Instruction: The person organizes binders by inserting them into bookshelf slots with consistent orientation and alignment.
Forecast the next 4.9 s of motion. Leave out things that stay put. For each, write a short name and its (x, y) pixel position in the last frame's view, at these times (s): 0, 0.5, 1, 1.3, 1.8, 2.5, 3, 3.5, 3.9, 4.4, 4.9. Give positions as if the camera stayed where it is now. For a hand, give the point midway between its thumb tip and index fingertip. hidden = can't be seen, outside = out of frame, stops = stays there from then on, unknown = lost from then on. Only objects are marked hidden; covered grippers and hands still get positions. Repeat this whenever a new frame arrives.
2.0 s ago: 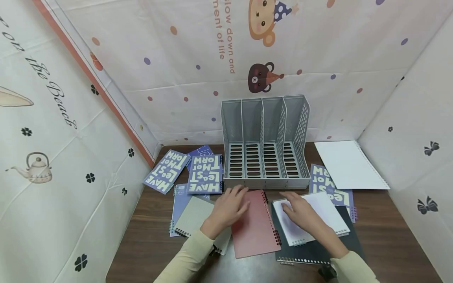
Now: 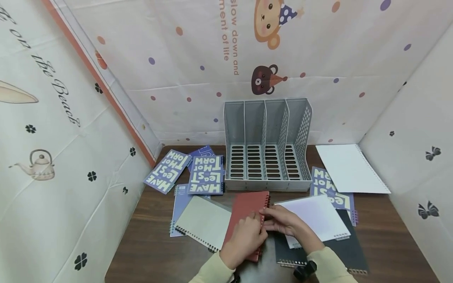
red spiral notebook: (246, 222) (250, 219) (266, 216) (276, 207) (295, 184) (302, 159) (292, 150) (283, 144) (276, 141) (274, 145) (277, 142)
left hand: (263, 226) (267, 228) (263, 215) (239, 189) (228, 174) stops
right hand: (260, 214) (264, 216) (276, 216) (288, 210) (308, 192) (310, 169) (296, 160) (286, 155) (276, 154) (274, 162) (275, 156)

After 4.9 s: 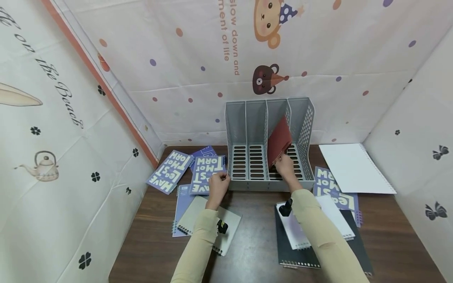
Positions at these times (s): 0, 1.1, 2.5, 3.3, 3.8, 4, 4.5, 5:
grey spiral notebook: (200, 219) (200, 219) (211, 222) (217, 219) (218, 222) (219, 222) (228, 223) (239, 211)
left hand: (230, 177) (223, 181) (187, 213) (191, 217) (192, 215) (192, 214) (206, 213) (229, 204)
right hand: (277, 156) (247, 196) (218, 237) (222, 237) (221, 238) (224, 238) (231, 240) (243, 222)

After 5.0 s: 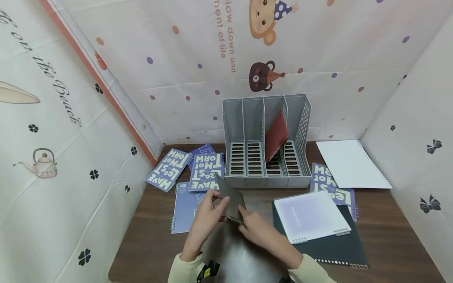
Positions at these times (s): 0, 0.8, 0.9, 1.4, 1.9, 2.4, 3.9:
grey spiral notebook: (231, 200) (246, 190) (249, 185) (268, 177) (284, 167) (309, 159) (298, 141)
left hand: (227, 200) (235, 182) (233, 180) (224, 172) (228, 167) stops
right hand: (240, 217) (257, 203) (261, 204) (279, 201) (294, 195) (314, 188) (299, 159)

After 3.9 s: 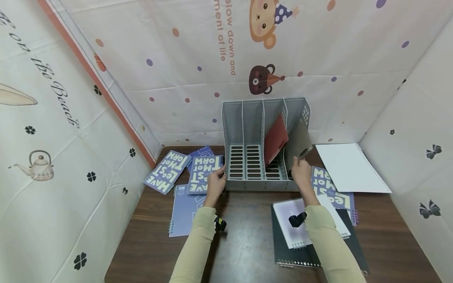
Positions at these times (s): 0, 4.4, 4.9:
large white spiral notebook: (352, 168) (362, 156) (372, 146)
left hand: (226, 170) (346, 186) (346, 190)

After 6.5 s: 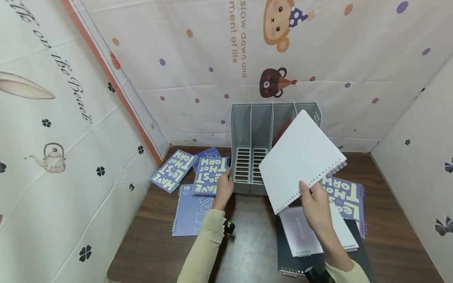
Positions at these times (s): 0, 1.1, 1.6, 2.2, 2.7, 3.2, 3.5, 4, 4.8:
large white spiral notebook: (301, 161) (269, 136) (262, 140) (260, 143) (265, 141) (260, 140) stops
left hand: (232, 173) (232, 172) (231, 172) (232, 173) (232, 172) (223, 179) (199, 195) (184, 214) (185, 221)
right hand: (306, 179) (270, 153) (266, 155) (267, 161) (265, 160) (263, 169) (242, 182) (213, 200) (207, 208)

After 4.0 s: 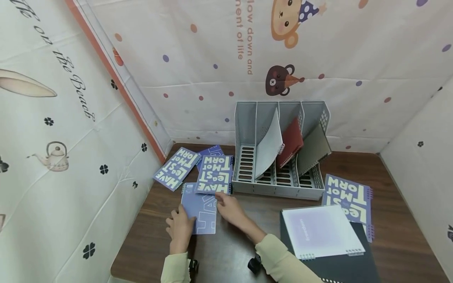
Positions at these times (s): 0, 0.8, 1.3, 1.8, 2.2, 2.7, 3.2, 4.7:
lavender-blue notebook with outline letters: (199, 210) (200, 211) (201, 210) (200, 209) (207, 201) (213, 179) (216, 175) (261, 156)
left hand: (187, 213) (188, 220) (188, 215) (198, 212) (209, 204) (219, 201) (223, 194) (237, 177)
right hand: (217, 200) (210, 208) (208, 209) (199, 206) (201, 197) (212, 190) (220, 192) (266, 172)

